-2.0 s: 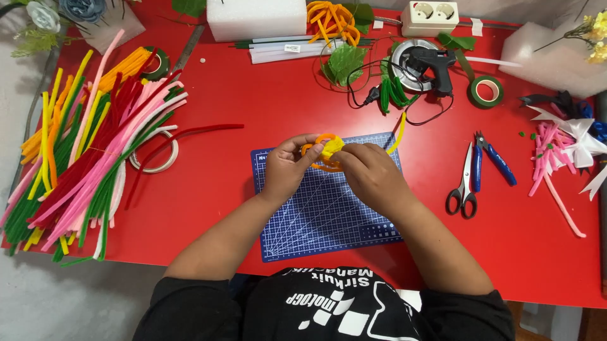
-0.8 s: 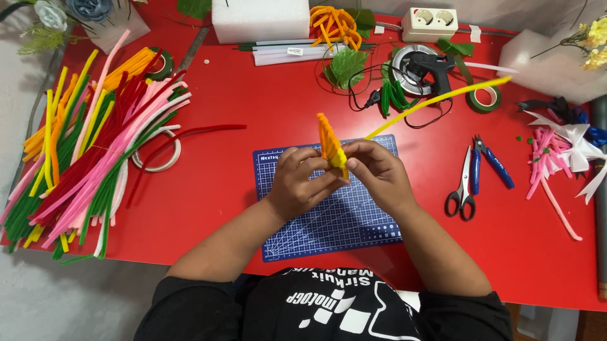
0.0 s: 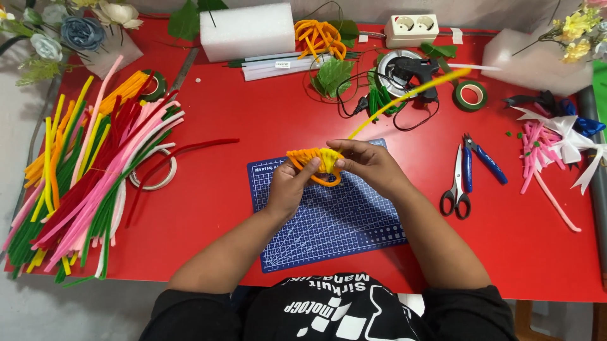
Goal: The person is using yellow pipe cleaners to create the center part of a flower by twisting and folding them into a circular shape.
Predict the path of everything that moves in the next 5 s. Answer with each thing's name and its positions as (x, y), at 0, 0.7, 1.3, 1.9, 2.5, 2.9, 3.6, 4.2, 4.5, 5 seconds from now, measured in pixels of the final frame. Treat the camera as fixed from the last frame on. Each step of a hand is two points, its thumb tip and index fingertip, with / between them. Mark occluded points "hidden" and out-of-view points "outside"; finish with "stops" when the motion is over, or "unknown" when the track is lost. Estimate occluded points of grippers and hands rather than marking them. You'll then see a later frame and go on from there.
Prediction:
orange woven pipe cleaner petal: (317, 162) (316, 174) (316, 175) (311, 173) (308, 172) (304, 167) (308, 172) (318, 180) (323, 187) (315, 180)
yellow pipe cleaner: (389, 106) (391, 93) (388, 117) (350, 151) (350, 133) (323, 127) (355, 148) (343, 162) (356, 152) (356, 151)
left hand: (319, 159)/(319, 157) (330, 171)/(323, 169) (334, 173)/(326, 177) (329, 166)/(320, 172) (328, 163)/(325, 159) (318, 158)/(317, 158) (324, 166)/(321, 160) (335, 179)/(334, 177) (340, 189)/(338, 189) (331, 180)/(330, 179)
right hand: (335, 163)/(328, 144) (331, 166)/(329, 157) (360, 137)/(369, 116) (350, 171)/(337, 157) (339, 160)/(339, 166) (329, 173)/(366, 145) (327, 176)/(322, 153) (353, 139)/(358, 127) (380, 118)/(383, 114) (390, 134)/(382, 130)

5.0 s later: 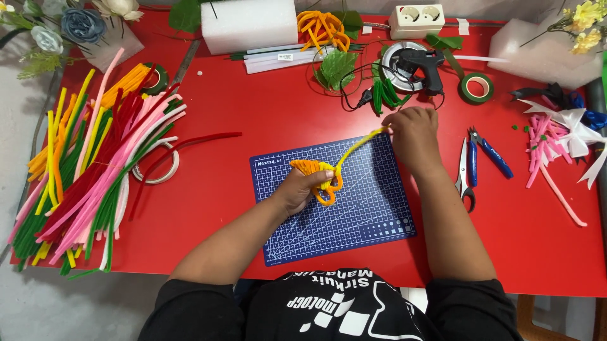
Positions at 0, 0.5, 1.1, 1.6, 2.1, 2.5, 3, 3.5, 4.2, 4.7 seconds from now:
orange woven pipe cleaner petal: (317, 174) (313, 168) (315, 169) (314, 169) (314, 170) (314, 171) (314, 170) (325, 185) stops
yellow pipe cleaner: (358, 145) (347, 103) (368, 115) (366, 112) (361, 144) (393, 108) (371, 111) (349, 113) (349, 114) (352, 118)
right hand: (393, 128)/(385, 124) (342, 156)/(346, 134) (338, 165)/(331, 151) (337, 160)/(334, 149) (330, 165)/(333, 152) (337, 172)/(334, 148) (333, 167)/(338, 145) (342, 175)/(338, 154) (337, 169)/(335, 149) (336, 167)/(334, 149)

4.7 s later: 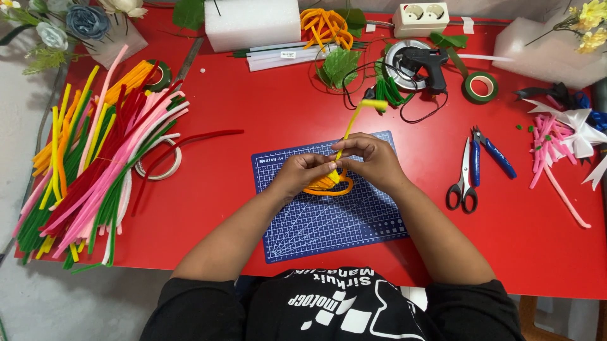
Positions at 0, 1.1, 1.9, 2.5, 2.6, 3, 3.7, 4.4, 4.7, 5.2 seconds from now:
orange woven pipe cleaner petal: (326, 181) (321, 168) (324, 172) (323, 170) (323, 170) (320, 164) (319, 164) (316, 163) (318, 161) (321, 165)
yellow pipe cleaner: (355, 116) (367, 160) (346, 117) (346, 115) (346, 114) (345, 108) (347, 109) (336, 132) (341, 123) (340, 130)
left hand: (336, 167)/(334, 165) (323, 153)/(321, 147) (327, 154)/(326, 150) (326, 150)/(325, 146) (327, 150)/(324, 146) (319, 145)/(317, 142) (319, 144)/(316, 143) (316, 141)/(314, 141) (318, 144)/(315, 143) (324, 147)/(320, 145)
right hand: (338, 166)/(336, 147) (391, 161)/(389, 154) (342, 157)/(353, 139) (343, 157)/(358, 141) (342, 155)/(357, 141) (346, 144)/(361, 108) (337, 148)/(345, 142) (335, 155)/(340, 150) (335, 152)/(340, 146) (332, 155)/(339, 151)

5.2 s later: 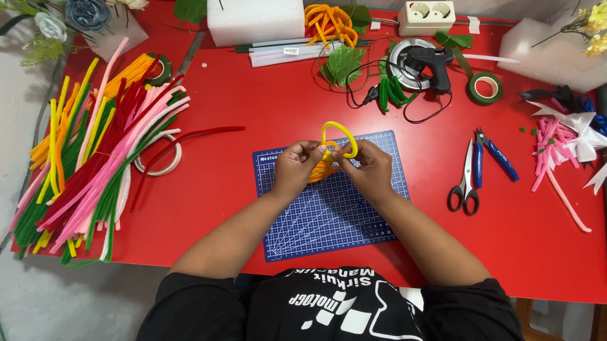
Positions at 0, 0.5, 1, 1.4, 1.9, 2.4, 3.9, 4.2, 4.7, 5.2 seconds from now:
yellow pipe cleaner: (343, 130) (346, 121) (352, 121) (359, 113) (356, 127) (341, 129) (331, 134) (329, 140) (346, 151) (299, 133)
right hand: (335, 155)/(342, 151) (334, 160)/(331, 152) (334, 156)/(337, 158) (338, 154)/(342, 153) (332, 161)/(337, 163) (336, 158)/(335, 155) (334, 165)/(336, 147) (338, 166)/(335, 153) (364, 132)/(363, 130) (352, 151)/(336, 135)

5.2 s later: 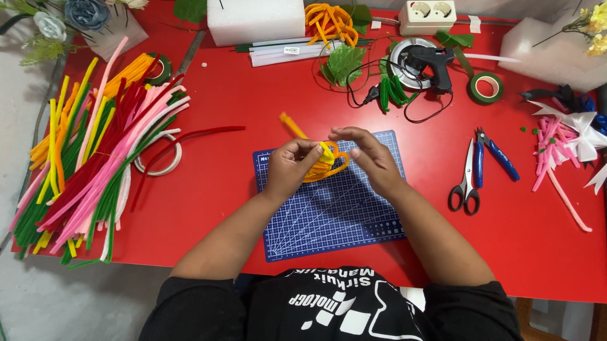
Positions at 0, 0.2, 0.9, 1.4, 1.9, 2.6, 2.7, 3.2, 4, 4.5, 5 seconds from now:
yellow pipe cleaner: (298, 132) (309, 131) (315, 133) (302, 135) (307, 131) (302, 131) (290, 134) (300, 133) (283, 135) stops
left hand: (323, 149)/(321, 142) (326, 149)/(325, 144) (329, 152)/(330, 152) (328, 149)/(330, 141) (327, 147)/(322, 140) (323, 145)/(319, 139) (320, 147)/(317, 141) (327, 155)/(322, 152) (323, 145)/(320, 137) (327, 153)/(325, 144) (323, 145)/(318, 131)
right hand: (351, 149)/(335, 134) (331, 163)/(332, 147) (332, 162)/(335, 152) (332, 160)/(336, 147) (327, 158)/(327, 150) (329, 157)/(329, 147) (327, 158)/(327, 148) (333, 152)/(334, 137) (331, 148)/(330, 143) (335, 143)/(334, 144) (341, 139)/(330, 138)

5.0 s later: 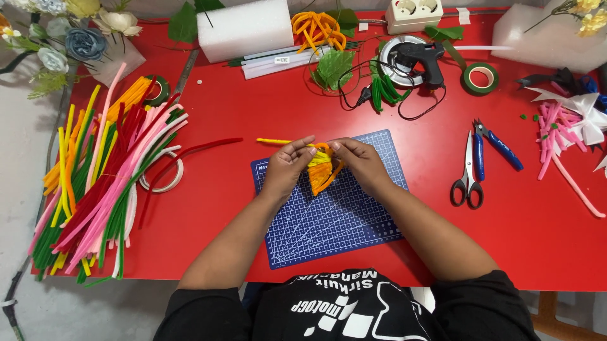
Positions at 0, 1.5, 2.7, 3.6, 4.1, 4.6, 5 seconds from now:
orange woven pipe cleaner petal: (322, 170) (324, 183) (324, 191) (321, 181) (323, 183) (326, 195) (326, 194)
yellow pipe cleaner: (282, 142) (340, 126) (340, 165) (326, 153) (325, 159) (337, 163) (340, 159)
left hand: (317, 150)/(313, 137) (332, 180)/(327, 149) (337, 180)/(333, 174) (331, 165)/(326, 150) (333, 175)/(329, 144) (337, 192)/(338, 157) (338, 190)/(339, 170)
right hand: (334, 143)/(325, 143) (339, 145)/(346, 124) (338, 161)/(334, 151) (330, 169)/(327, 161) (339, 172)/(338, 163) (342, 149)/(344, 145) (348, 144)/(342, 148)

